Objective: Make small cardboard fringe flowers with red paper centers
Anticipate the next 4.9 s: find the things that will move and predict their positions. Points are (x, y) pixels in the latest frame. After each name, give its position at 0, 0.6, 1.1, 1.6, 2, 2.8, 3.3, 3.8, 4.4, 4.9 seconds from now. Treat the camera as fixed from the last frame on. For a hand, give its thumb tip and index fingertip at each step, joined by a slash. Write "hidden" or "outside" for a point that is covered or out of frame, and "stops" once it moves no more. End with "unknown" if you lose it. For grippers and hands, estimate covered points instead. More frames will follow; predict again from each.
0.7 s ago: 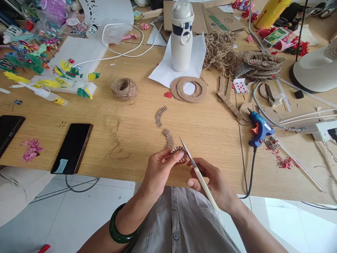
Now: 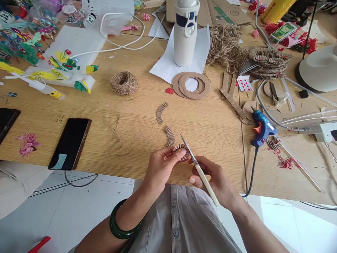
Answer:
white-handled scissors: (199, 169) (200, 170) (209, 153) (206, 151) (200, 166) (197, 168) (198, 168) (199, 172) (202, 176) (208, 159)
left hand: (187, 149)/(188, 151) (186, 151)/(188, 155) (192, 157)/(193, 160) (190, 153)/(190, 153) (182, 144)/(182, 147) (182, 145)/(182, 150) (181, 146)/(183, 149) (181, 150)/(183, 154) (183, 153)/(184, 157) (187, 157)/(186, 161)
right hand: (185, 179)/(191, 172) (187, 179)/(194, 176) (194, 156)/(197, 148) (191, 150)/(195, 144) (187, 173)/(189, 163) (183, 172)/(186, 166) (183, 177)/(187, 169) (186, 178)/(189, 174) (189, 182)/(194, 178) (192, 161)/(195, 154)

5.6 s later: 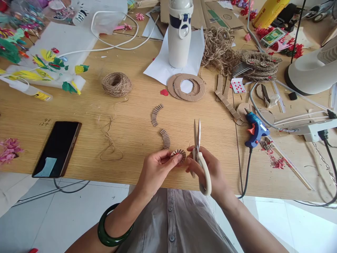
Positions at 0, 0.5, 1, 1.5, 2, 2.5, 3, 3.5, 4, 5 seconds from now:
white-handled scissors: (200, 157) (195, 174) (193, 172) (194, 173) (196, 178) (198, 179) (206, 161) (204, 153) (201, 172) (194, 172)
cardboard fringe flower with red center: (179, 157) (174, 154) (175, 154) (175, 156) (174, 159) (175, 161) (180, 166) (184, 158) (175, 153) (177, 153)
left hand: (183, 156)/(182, 157) (178, 152)/(179, 153) (179, 151)/(180, 154) (178, 152)/(179, 155) (179, 156)/(179, 159) (180, 159)/(180, 161) (187, 165)/(183, 169) (186, 157)/(189, 155) (178, 150)/(179, 152) (181, 150)/(182, 152)
right hand: (185, 159)/(188, 153) (180, 183)/(184, 171) (178, 180)/(182, 170) (179, 182)/(184, 174) (182, 184)/(187, 178) (187, 188)/(191, 182) (191, 165)/(193, 156) (188, 154)/(192, 146) (186, 177)/(190, 168) (179, 177)/(183, 170)

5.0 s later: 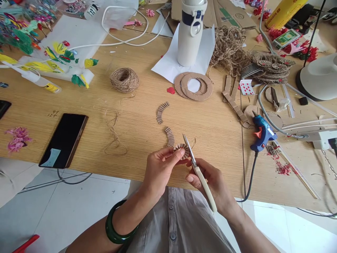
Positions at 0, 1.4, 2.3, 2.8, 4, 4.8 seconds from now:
white-handled scissors: (199, 172) (207, 177) (211, 152) (206, 172) (206, 176) (207, 176)
cardboard fringe flower with red center: (182, 152) (182, 158) (190, 154) (185, 155) (186, 158) (186, 154)
left hand: (186, 149)/(187, 151) (187, 156)/(187, 162) (194, 155)/(196, 154) (189, 153)/(187, 158) (190, 155)/(189, 159) (191, 153)/(192, 158)
right hand: (183, 176)/(187, 170) (195, 184)/(199, 178) (195, 150)/(200, 145) (193, 178)/(195, 168) (192, 184)/(197, 177) (193, 183)/(198, 178)

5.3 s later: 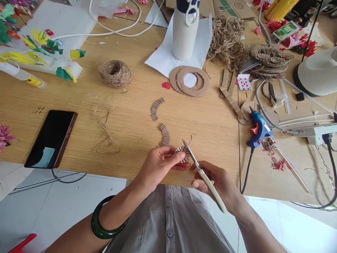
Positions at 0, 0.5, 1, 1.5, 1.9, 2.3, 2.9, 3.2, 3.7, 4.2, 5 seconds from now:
white-handled scissors: (203, 175) (203, 174) (204, 176) (204, 175) (203, 175) (203, 176) (210, 161) (201, 146) (201, 139) (207, 125) (215, 109)
cardboard fringe flower with red center: (183, 155) (184, 156) (182, 156) (183, 156) (183, 158) (182, 159) (180, 151) (182, 151) (181, 141) (180, 132) (172, 99)
left hand: (189, 152)/(187, 157) (190, 154)/(188, 160) (188, 154)/(185, 160) (189, 153)/(187, 158) (189, 155)/(187, 161) (188, 156)/(186, 161) (185, 148)/(184, 154) (187, 146)/(186, 152) (183, 138)/(186, 138) (183, 129)/(185, 131) (162, 94)/(175, 93)
right hand: (189, 181)/(192, 174) (189, 180)/(191, 175) (189, 184)/(195, 177) (191, 182)/(192, 175) (190, 183)/(192, 175) (189, 186)/(193, 175) (196, 163)/(196, 159) (188, 149)/(190, 140) (186, 138)/(191, 132) (192, 124)/(195, 120) (207, 102)/(203, 104)

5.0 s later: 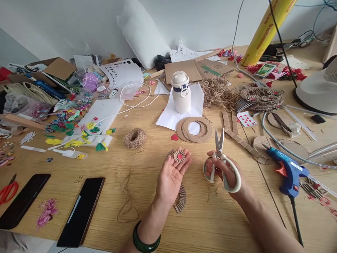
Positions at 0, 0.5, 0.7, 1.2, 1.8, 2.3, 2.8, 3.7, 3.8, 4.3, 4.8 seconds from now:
white-handled scissors: (222, 161) (220, 163) (218, 165) (225, 162) (212, 171) (214, 171) (204, 188) (194, 190) stops
cardboard fringe flower with red center: (180, 156) (177, 156) (181, 159) (183, 167) (196, 179) (194, 175) (182, 168) (177, 166) stops
left hand: (170, 154)/(181, 149) (168, 155)/(178, 148) (178, 159)/(182, 151) (187, 166)/(188, 158) (201, 180)/(196, 159) (196, 173)/(198, 173) (182, 165)/(184, 167) (177, 163)/(180, 168) stops
right hand: (212, 156)/(209, 155) (211, 157)/(207, 156) (209, 160)/(206, 157) (211, 161)/(211, 157) (199, 175)/(201, 163) (200, 173)/(202, 165) (189, 191)/(192, 184) (180, 194)/(184, 183) stops

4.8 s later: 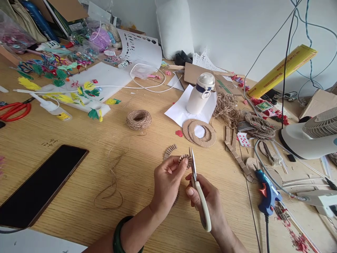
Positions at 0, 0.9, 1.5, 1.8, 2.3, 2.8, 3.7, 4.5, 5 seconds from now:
white-handled scissors: (198, 188) (200, 188) (201, 188) (201, 188) (216, 180) (220, 177) (217, 175) stops
cardboard fringe flower with red center: (185, 162) (186, 161) (186, 161) (186, 161) (194, 173) (201, 175) (190, 161) (191, 161) (197, 175)
left hand: (188, 158)/(187, 164) (190, 158)/(189, 162) (191, 158)/(189, 162) (191, 158)/(189, 162) (200, 170)/(198, 173) (199, 164)/(203, 172) (190, 158)/(190, 159) (192, 160)/(193, 158) (204, 177)/(201, 162)
right hand: (184, 189)/(185, 182) (185, 190)/(189, 184) (186, 190)/(191, 185) (186, 190)/(192, 186) (202, 174)/(204, 168) (206, 171)/(208, 166) (207, 169)/(206, 166) (206, 169)/(205, 166) (204, 174)/(207, 166)

